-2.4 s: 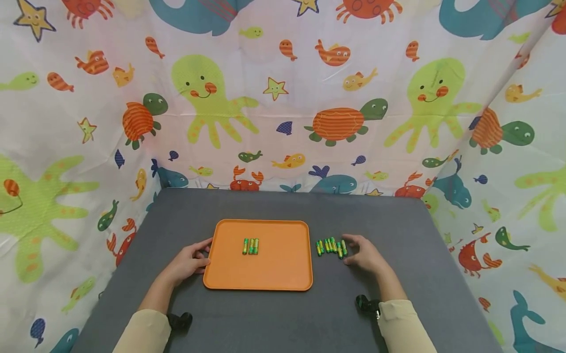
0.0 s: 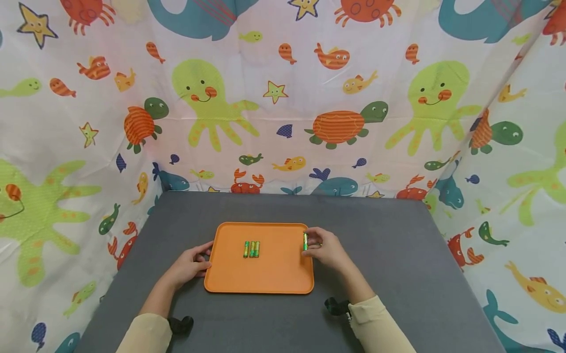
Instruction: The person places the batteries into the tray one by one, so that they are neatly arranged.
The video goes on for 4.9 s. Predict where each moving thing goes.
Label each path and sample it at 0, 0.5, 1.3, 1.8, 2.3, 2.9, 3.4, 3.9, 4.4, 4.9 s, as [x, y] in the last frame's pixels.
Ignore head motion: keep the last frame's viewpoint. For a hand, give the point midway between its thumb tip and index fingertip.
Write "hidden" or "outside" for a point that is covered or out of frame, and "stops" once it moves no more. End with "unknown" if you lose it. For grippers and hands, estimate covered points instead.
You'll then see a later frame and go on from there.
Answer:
green and yellow battery: [305, 242] [291, 242] [267, 244] [262, 248] stops
right hand: [305, 241] [291, 241] [268, 245] [261, 246] [260, 249] [263, 246] [272, 236] [287, 231] [306, 232] [322, 237]

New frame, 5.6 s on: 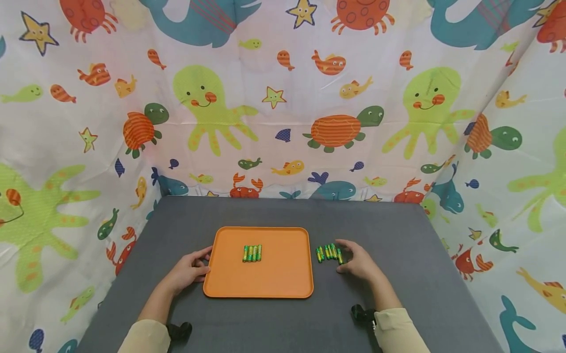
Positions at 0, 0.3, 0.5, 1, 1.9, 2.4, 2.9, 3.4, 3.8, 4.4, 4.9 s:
green and yellow battery: [340, 256] [340, 256] [340, 257] [344, 254] [337, 241] [324, 235] [311, 234] [298, 234] [284, 239] [269, 249] [265, 252]
right hand: [338, 254] [338, 256] [338, 256] [342, 252] [335, 239] [322, 233] [309, 233] [297, 233] [283, 237] [269, 247] [264, 251]

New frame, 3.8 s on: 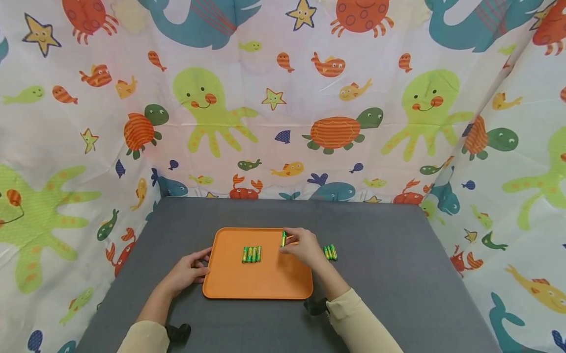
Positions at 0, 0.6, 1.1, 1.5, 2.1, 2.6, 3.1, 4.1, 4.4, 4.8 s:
green and yellow battery: [284, 239] [268, 250] [264, 253] stops
right hand: [283, 237] [269, 248] [264, 252] [263, 252] [264, 252] [268, 248] [281, 238] [314, 239] [322, 241] [335, 247]

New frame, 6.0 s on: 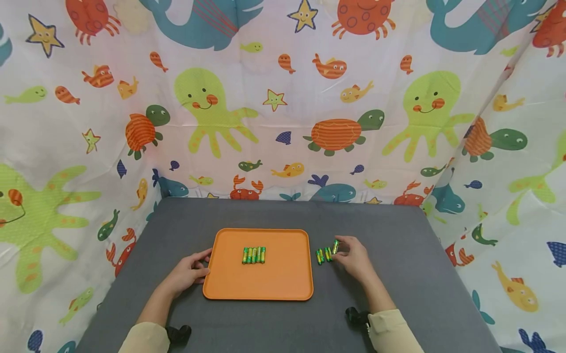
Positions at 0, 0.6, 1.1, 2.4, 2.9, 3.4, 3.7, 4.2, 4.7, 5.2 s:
green and yellow battery: [336, 247] [309, 245] [283, 247] [267, 255] stops
green and yellow battery: [330, 254] [330, 254] [330, 254] [330, 254] [330, 254] [330, 254] [330, 254] [330, 254] [334, 252] [316, 245]
right hand: [335, 245] [309, 243] [282, 244] [270, 250] [286, 242] [311, 239] [321, 247] [331, 254] [334, 251] [316, 244]

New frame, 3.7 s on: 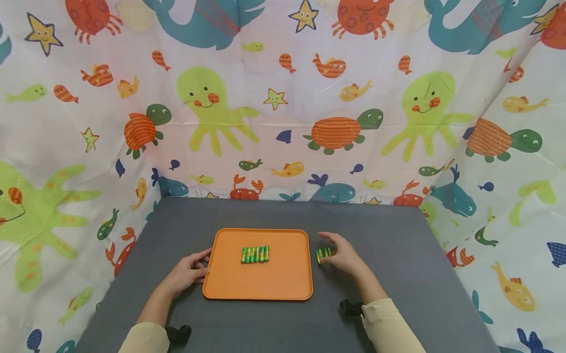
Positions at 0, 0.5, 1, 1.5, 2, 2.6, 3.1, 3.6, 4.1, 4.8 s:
green and yellow battery: [330, 253] [330, 253] [333, 250] [316, 243] [288, 242] [273, 252] stops
right hand: [321, 245] [331, 253] [333, 250] [315, 242] [288, 240] [273, 251] [271, 252] [281, 244] [305, 237] [325, 249]

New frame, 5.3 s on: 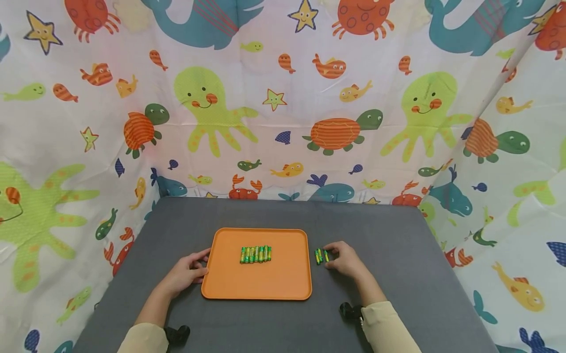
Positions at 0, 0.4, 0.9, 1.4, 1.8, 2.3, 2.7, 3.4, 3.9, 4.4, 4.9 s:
green and yellow battery: [326, 256] [328, 251] [315, 245] [292, 244] [280, 248] [272, 252] stops
right hand: [326, 257] [328, 251] [314, 244] [291, 243] [280, 246] [274, 250] [276, 248] [308, 237] [322, 249] [323, 256] [323, 256]

